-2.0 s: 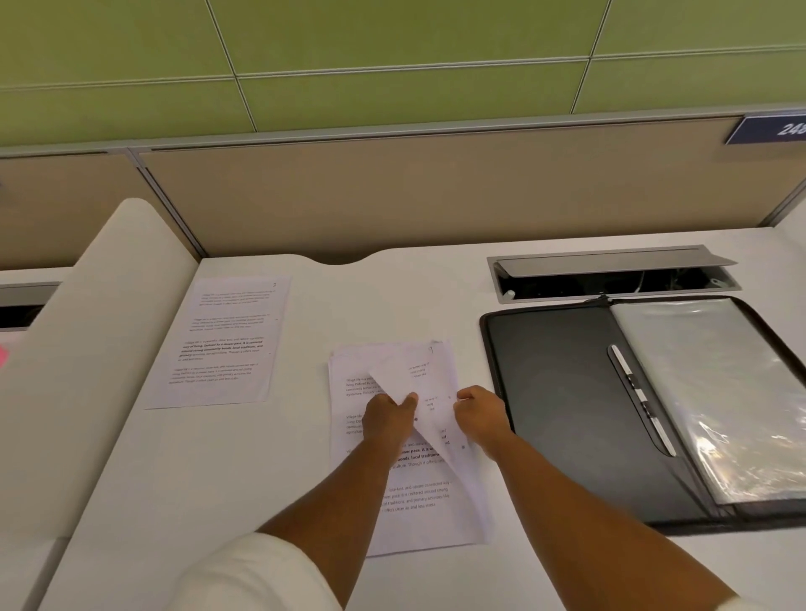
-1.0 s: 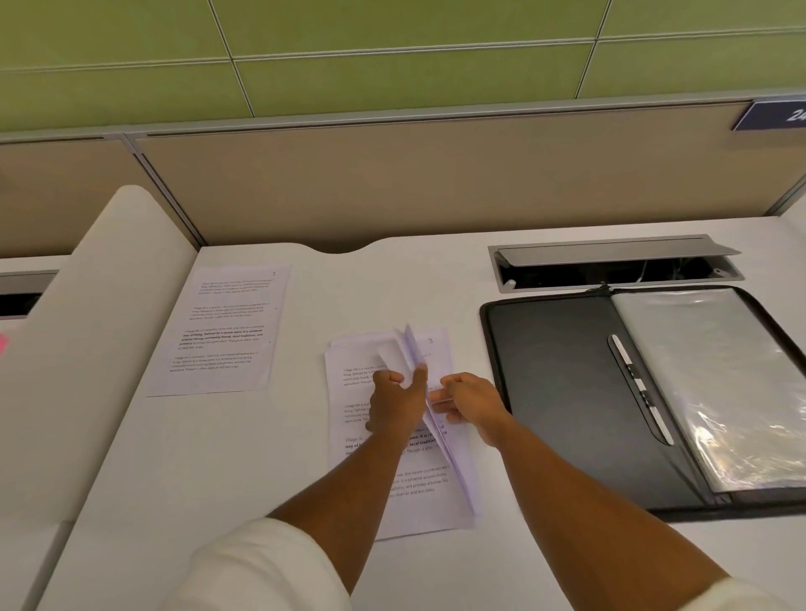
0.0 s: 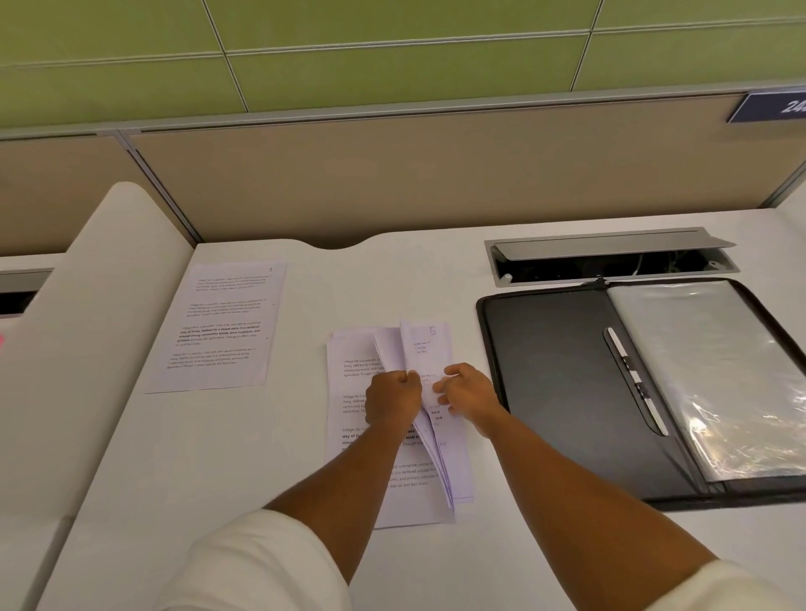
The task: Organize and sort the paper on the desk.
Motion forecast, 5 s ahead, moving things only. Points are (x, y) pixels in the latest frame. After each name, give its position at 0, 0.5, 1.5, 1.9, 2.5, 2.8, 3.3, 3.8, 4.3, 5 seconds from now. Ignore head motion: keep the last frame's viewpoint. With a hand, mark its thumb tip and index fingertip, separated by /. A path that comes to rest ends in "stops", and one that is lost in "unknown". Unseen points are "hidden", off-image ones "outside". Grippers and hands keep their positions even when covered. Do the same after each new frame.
stack of printed papers: (397, 423) (395, 423) (394, 423) (394, 423) (395, 424) (394, 424) (393, 424) (393, 426) (393, 435) (393, 486)
printed paper sheet: hidden hidden hidden hidden hidden (417, 408) (418, 406) (437, 405) (436, 410) (457, 456)
left hand: (410, 377)/(412, 398) (410, 358)/(408, 394) (402, 383)/(394, 360) (425, 368)/(414, 369) (421, 373)/(416, 379) (410, 386)/(416, 374) (408, 371)/(377, 346) (417, 373)/(375, 340) (418, 381)/(396, 359) (438, 432)/(420, 414)
right hand: (443, 387)/(443, 373) (446, 375)/(447, 376) (459, 382)/(461, 365) (447, 381)/(450, 369) (455, 379)/(461, 364) (449, 384)/(456, 370) (452, 384)/(456, 379) (470, 383)/(471, 378) (449, 394)/(448, 390) (480, 435)/(477, 434)

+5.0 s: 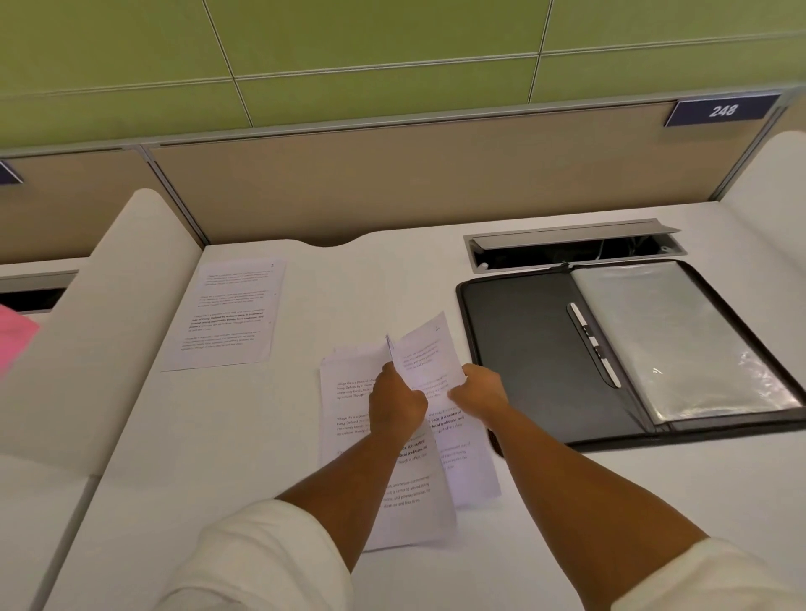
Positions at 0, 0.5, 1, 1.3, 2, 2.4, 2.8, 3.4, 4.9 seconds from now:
printed paper sheet: (438, 409) (438, 328) (395, 264) (373, 281) (343, 305) (325, 303) (291, 307) (270, 315) (280, 313)
left hand: (420, 388)/(405, 373) (421, 387)/(406, 370) (427, 366)/(407, 373) (332, 323)/(350, 337) (281, 321)/(260, 312) (270, 315)/(260, 314) (264, 314)/(256, 319) (273, 319)/(264, 321) (318, 339)/(315, 330)
right hand: (457, 390)/(455, 390) (464, 306)/(458, 316) (439, 255)/(428, 242) (423, 257)/(407, 260) (389, 295)/(380, 293) (369, 291)/(360, 291) (332, 297)/(321, 296) (296, 299)/(295, 295) (353, 325)/(356, 320)

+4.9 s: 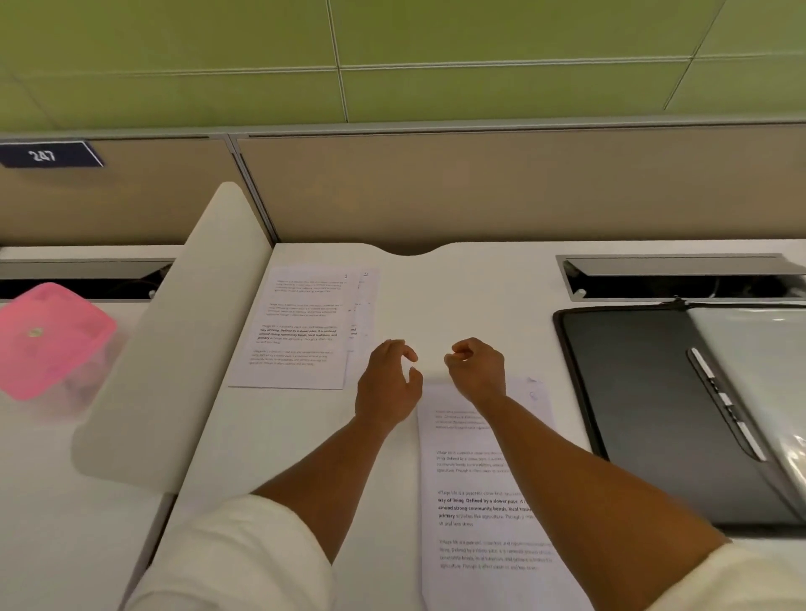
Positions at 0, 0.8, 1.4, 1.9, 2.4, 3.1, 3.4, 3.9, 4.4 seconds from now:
left hand: (416, 369)/(413, 359) (463, 439)/(450, 421) (538, 421)/(521, 436) (528, 423)/(516, 455) (522, 432)/(523, 427) (526, 418)/(515, 435) (506, 433)/(499, 424) (518, 434)/(496, 423) (516, 416)/(496, 402)
right hand: (453, 356)/(454, 348) (542, 440)/(557, 424) (542, 423)/(533, 425) (544, 422)/(549, 442) (562, 443)/(550, 445) (556, 439)/(551, 426) (546, 442)/(547, 435) (538, 442)/(548, 432) (561, 429)/(556, 429)

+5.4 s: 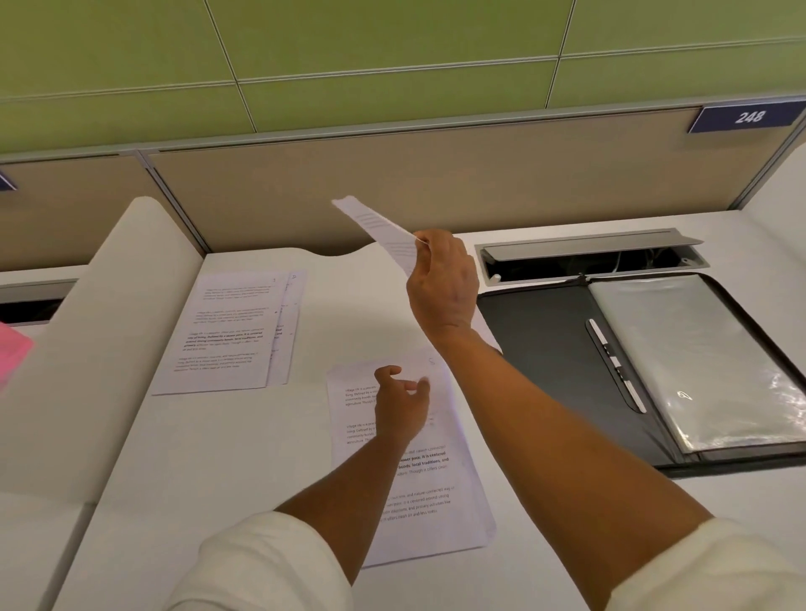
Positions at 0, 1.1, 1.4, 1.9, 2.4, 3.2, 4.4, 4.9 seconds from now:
printed paper sheet: (405, 257) (369, 318) (370, 321) (348, 326) (309, 329) (314, 334) (306, 319) (306, 319)
left hand: (425, 376)/(399, 369) (294, 311)/(272, 307) (303, 316)/(283, 317) (290, 306)/(285, 313) (292, 304)/(286, 310) (296, 312)/(290, 317) (374, 356)/(373, 362) (431, 380)/(424, 407)
right hand: (429, 242)/(424, 247) (395, 291)/(396, 290) (400, 296)/(397, 292) (376, 297)/(368, 292) (317, 301)/(318, 294) (318, 310)/(316, 307) (427, 377)/(430, 365) (441, 395)/(456, 376)

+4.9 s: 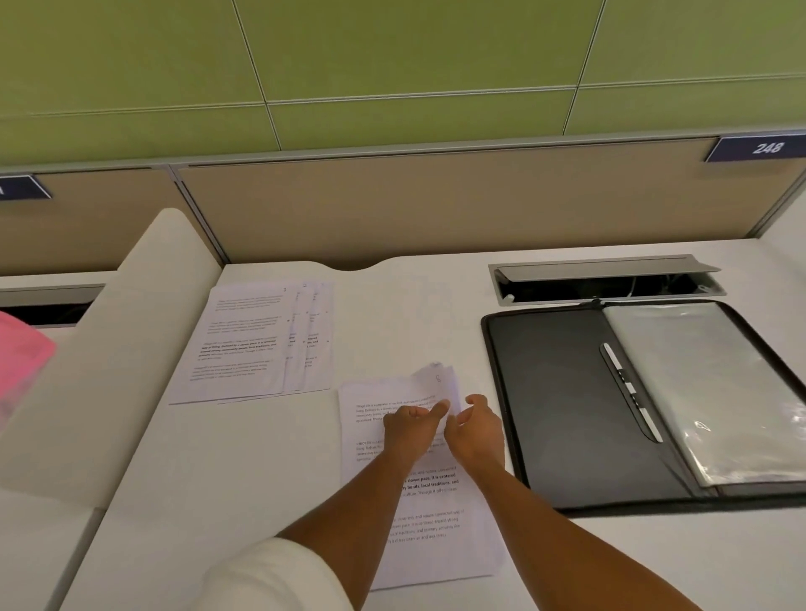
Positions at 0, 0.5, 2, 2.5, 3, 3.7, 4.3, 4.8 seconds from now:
printed paper sheet: hidden hidden (459, 363) (426, 290) (361, 285) (389, 322) (387, 316) (339, 323)
left hand: (444, 399)/(436, 426) (438, 414)/(438, 433) (439, 409)/(428, 406) (447, 389)/(427, 394) (336, 320)/(340, 330) (330, 314)/(313, 313) (329, 320)/(318, 318) (316, 315)/(313, 318)
right hand: (453, 414)/(468, 396) (460, 415)/(467, 403) (500, 355)/(490, 356) (447, 282)/(436, 271) (401, 244)/(388, 241) (427, 300)/(424, 299) (428, 297)/(420, 291) (370, 308)/(359, 304)

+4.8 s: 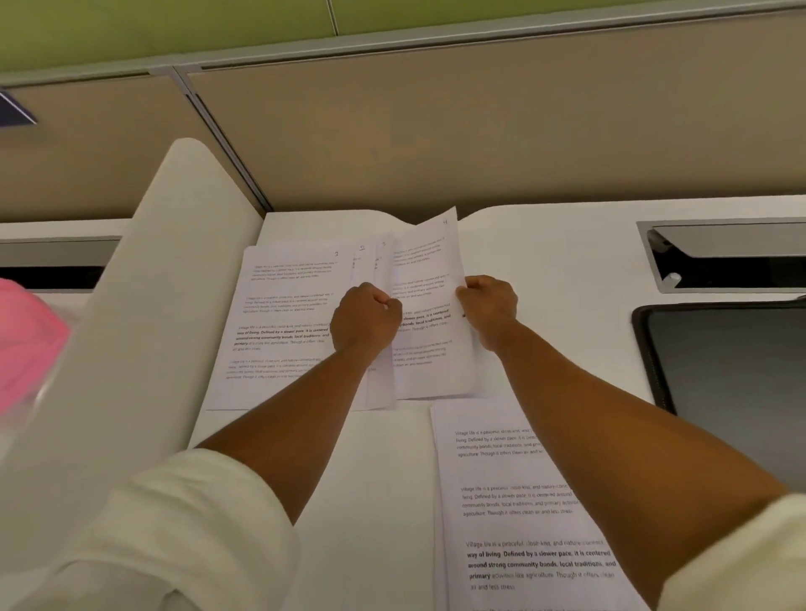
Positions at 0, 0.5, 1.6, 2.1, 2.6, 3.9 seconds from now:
stack of printed papers: (531, 529) (531, 529) (531, 529) (531, 529) (541, 530) (554, 591)
printed paper sheet: (422, 310) (397, 322) stops
left hand: (391, 299)/(387, 302) (385, 305)/(383, 308) (420, 369)/(430, 365) (494, 455)/(502, 450) (612, 493)/(571, 487) (604, 516)/(594, 504)
right hand: (468, 293)/(452, 286) (411, 299)/(411, 297) (503, 360)/(524, 368) (594, 445)/(593, 423) (634, 477)/(620, 459) (653, 523)/(650, 524)

